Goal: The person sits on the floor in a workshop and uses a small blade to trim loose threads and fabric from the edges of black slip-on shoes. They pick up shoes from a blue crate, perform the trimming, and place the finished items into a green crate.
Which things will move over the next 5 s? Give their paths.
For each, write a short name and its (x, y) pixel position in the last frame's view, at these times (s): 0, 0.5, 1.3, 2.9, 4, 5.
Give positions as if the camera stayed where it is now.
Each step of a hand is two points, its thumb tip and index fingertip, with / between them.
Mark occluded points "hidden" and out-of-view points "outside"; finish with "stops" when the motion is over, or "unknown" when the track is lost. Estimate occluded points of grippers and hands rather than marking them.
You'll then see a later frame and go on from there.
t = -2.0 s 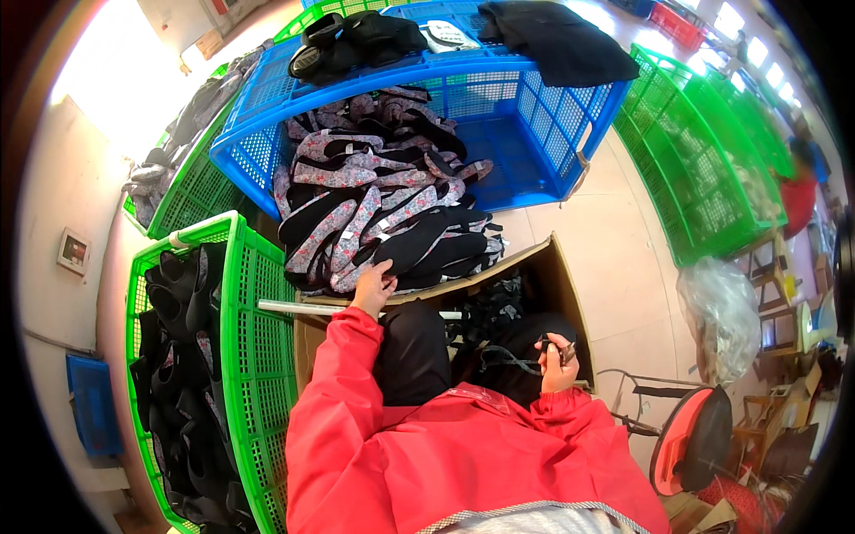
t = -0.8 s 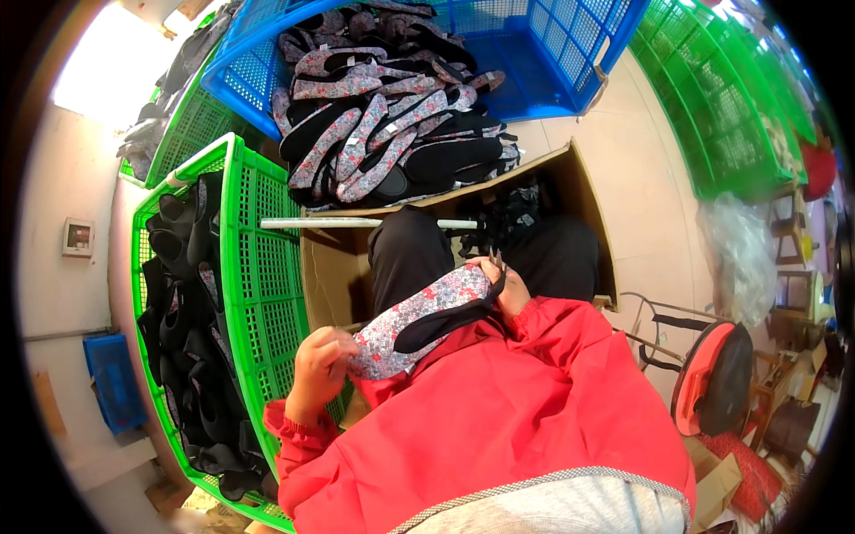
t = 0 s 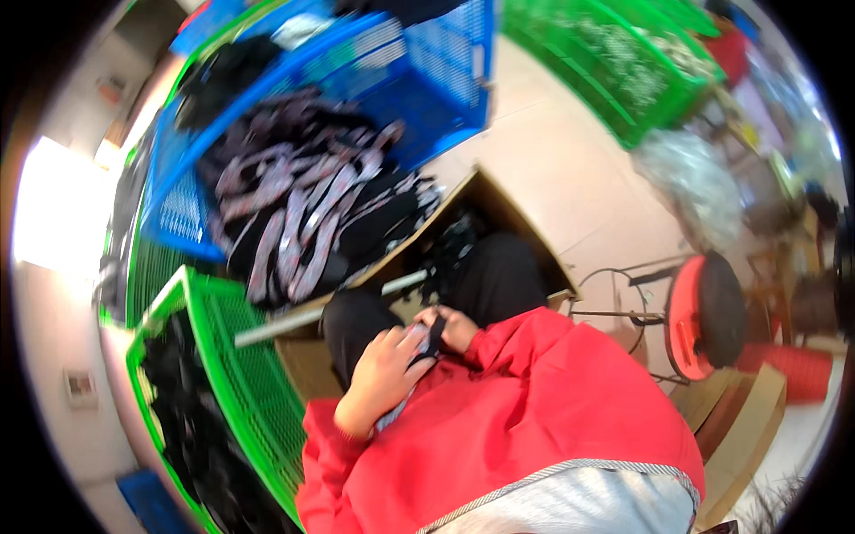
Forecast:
black slip-on shoe with floral lining: (417, 352) (486, 370) (486, 370) (394, 373) (379, 371) (365, 367)
small black thread snips: (438, 314) (436, 310) (375, 389) (454, 337) (423, 329) (422, 330)
left hand: (429, 365)/(424, 336) (382, 318)/(381, 291) (372, 257)/(375, 242) (402, 355)/(402, 350) (400, 344)/(390, 339) (388, 314)/(387, 323)
right hand: (422, 323)/(416, 321) (427, 318)/(412, 316) (372, 413)/(362, 401) (446, 354)/(438, 349) (411, 345)/(399, 333) (426, 327)/(422, 329)

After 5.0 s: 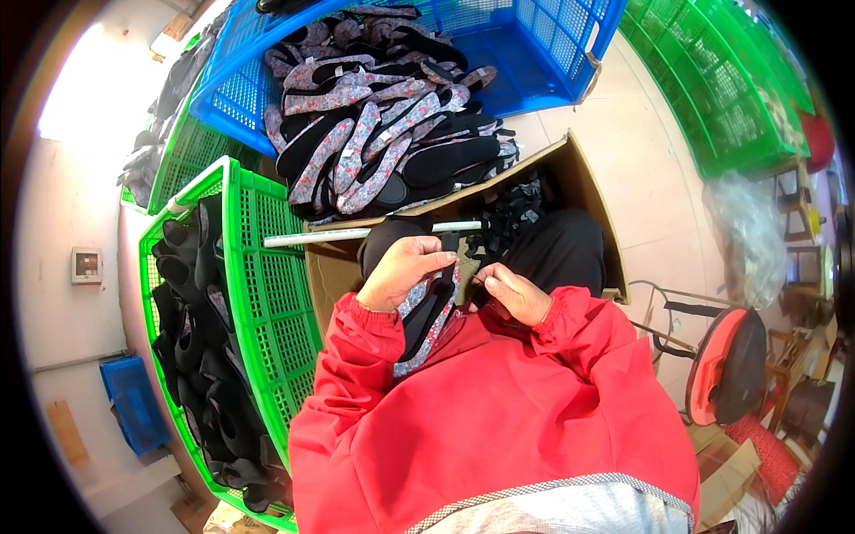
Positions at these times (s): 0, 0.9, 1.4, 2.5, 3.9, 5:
small black thread snips: (478, 283) (464, 274) (462, 274) (467, 275) (471, 293) (475, 299)
left hand: (449, 255)/(445, 264) (461, 255)/(455, 259) (462, 256)/(458, 260) (464, 251)/(459, 258) (438, 293)/(440, 282) (443, 315)/(443, 308)
right hand: (486, 281)/(477, 281) (465, 277)/(466, 283) (467, 269)/(468, 281) (471, 272)/(471, 281) (478, 287)/(470, 296) (477, 297)/(471, 298)

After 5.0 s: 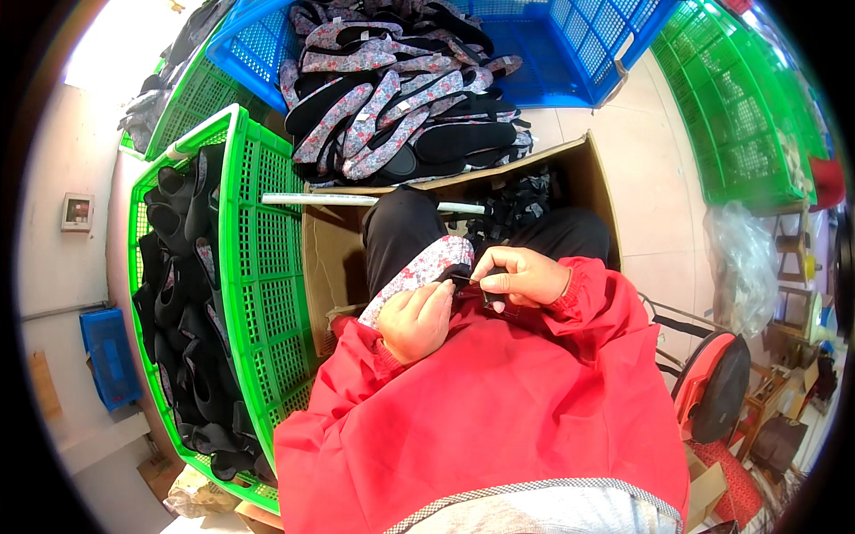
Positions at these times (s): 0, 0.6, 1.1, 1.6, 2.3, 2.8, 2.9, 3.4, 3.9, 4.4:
black slip-on shoe with floral lining: (417, 276) (413, 273) (413, 272) (414, 272) (437, 289) (445, 286) (442, 282) stops
small black thread snips: (481, 282) (477, 276) (474, 277) (474, 278) (489, 280) (479, 285) (471, 284) (463, 279) (462, 277) (483, 259)
left hand: (445, 294)/(447, 287) (442, 285)/(443, 281) (447, 288)/(447, 283) (449, 289)/(448, 285) (433, 238)/(449, 227) (453, 271)/(457, 263) (448, 267)/(449, 261) (443, 267)/(446, 260) (443, 266)/(445, 259) (445, 265)/(449, 245)
right hand: (484, 280)/(477, 280) (479, 272)/(481, 279) (470, 274)/(476, 280) (476, 277)/(476, 280) (499, 287)/(487, 279) (480, 291)/(474, 279) (470, 293)/(465, 279) (459, 291)/(459, 274) (458, 288)/(459, 273) (475, 263)/(485, 246)

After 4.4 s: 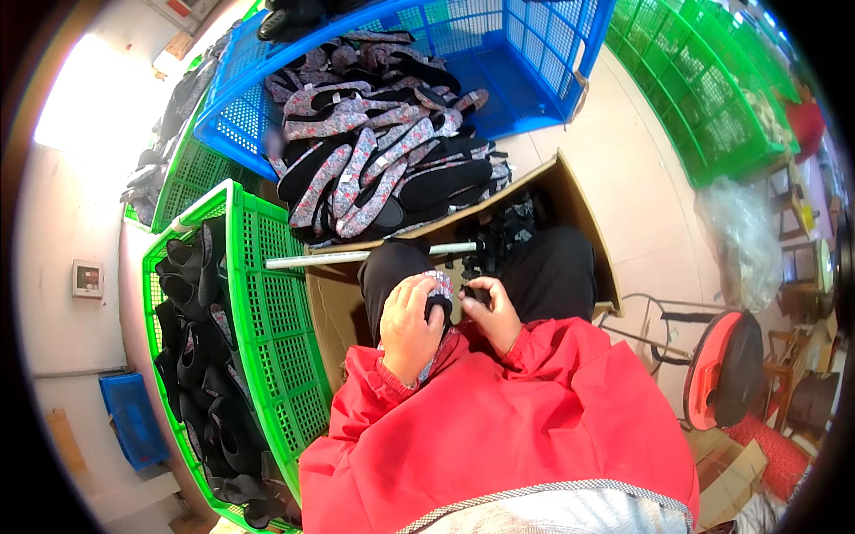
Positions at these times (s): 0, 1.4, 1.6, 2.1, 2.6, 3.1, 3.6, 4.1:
black slip-on shoe with floral lining: (436, 315) (446, 314) (444, 322) (439, 352) (433, 351) (443, 337) (429, 317) (426, 334)
small black thread snips: (472, 294) (454, 235) (448, 251) (449, 299) (439, 298) (450, 291) (460, 284) (465, 301)
left hand: (434, 305)/(433, 287) (415, 283)/(419, 245) (411, 294)/(419, 260) (417, 334)/(431, 326) (401, 332)/(434, 322) (414, 326)/(441, 302) (419, 317)/(427, 283) (410, 302)/(394, 275)
right hand: (464, 298)/(472, 281) (454, 260)/(448, 243) (451, 272)/(447, 259) (442, 328)/(441, 323) (425, 308)/(424, 321) (429, 302)/(415, 307) (450, 295)/(445, 287) (452, 321)/(446, 306)

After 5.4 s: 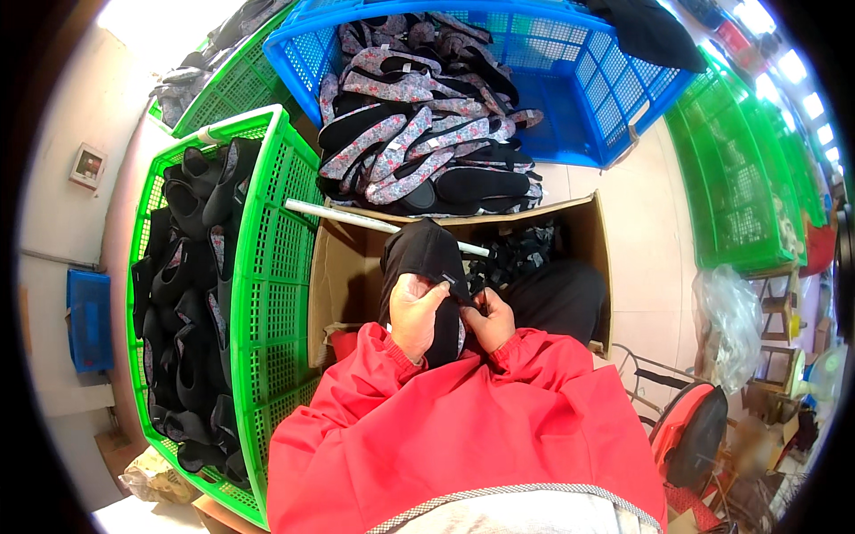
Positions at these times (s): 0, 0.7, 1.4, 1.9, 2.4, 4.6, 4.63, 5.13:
black slip-on shoe with floral lining: (444, 314) (435, 301) (439, 303) (432, 319) (430, 313) (433, 296) stops
small black thread snips: (480, 299) (477, 300) (477, 301) (462, 305) (455, 300) (457, 289) stops
left hand: (447, 284)/(439, 256) (413, 285)/(400, 265) (422, 294)/(408, 286) (404, 308)/(392, 304) (406, 300)/(393, 300) (426, 278)/(416, 272) (424, 279)/(414, 273) (424, 287)/(414, 281)
right hand: (463, 310)/(475, 312) (460, 305)/(470, 312) (460, 306)/(459, 300) (449, 309)/(451, 313) (440, 305)/(443, 306) stops

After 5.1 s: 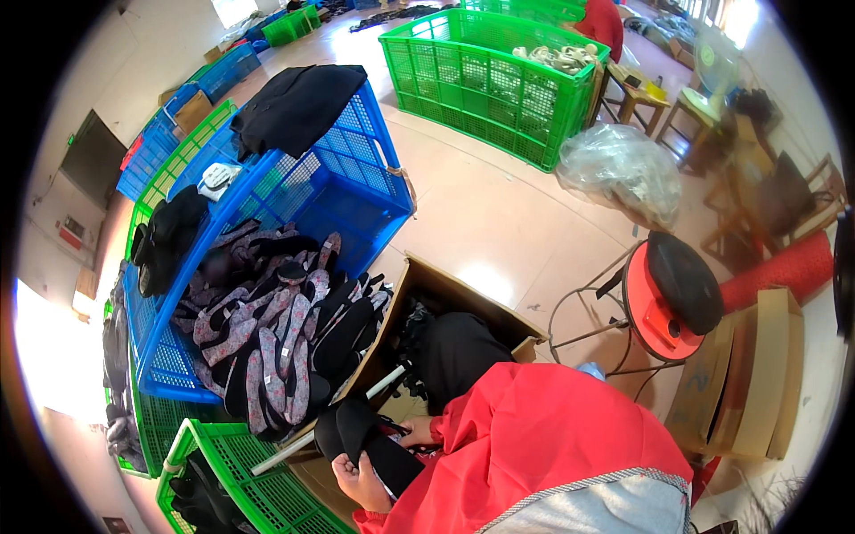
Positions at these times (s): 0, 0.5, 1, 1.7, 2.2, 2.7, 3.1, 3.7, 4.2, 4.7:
black slip-on shoe with floral lining: (382, 451) (381, 451) (381, 450) (387, 451) (375, 453) (329, 462) (339, 460) stops
small black thread snips: (394, 429) (394, 427) (395, 429) (401, 428) (409, 423) (391, 417) (396, 412) (381, 416) (381, 405) (390, 405)
left hand: (362, 454)/(353, 456) (363, 453)/(353, 456) (362, 452)/(352, 455) (365, 455)/(358, 458) (355, 468)/(354, 466) (330, 476)/(328, 470) (353, 461)/(343, 453) (365, 457)/(358, 452) stops
right hand: (394, 448)/(397, 447) (396, 448)/(397, 445) (395, 448)/(398, 446) (399, 446)/(400, 445) (406, 435)/(401, 428) (394, 432)/(380, 422) (389, 428)/(384, 424) (376, 425)/(382, 422) (376, 409)/(382, 410) (394, 401)/(388, 398)

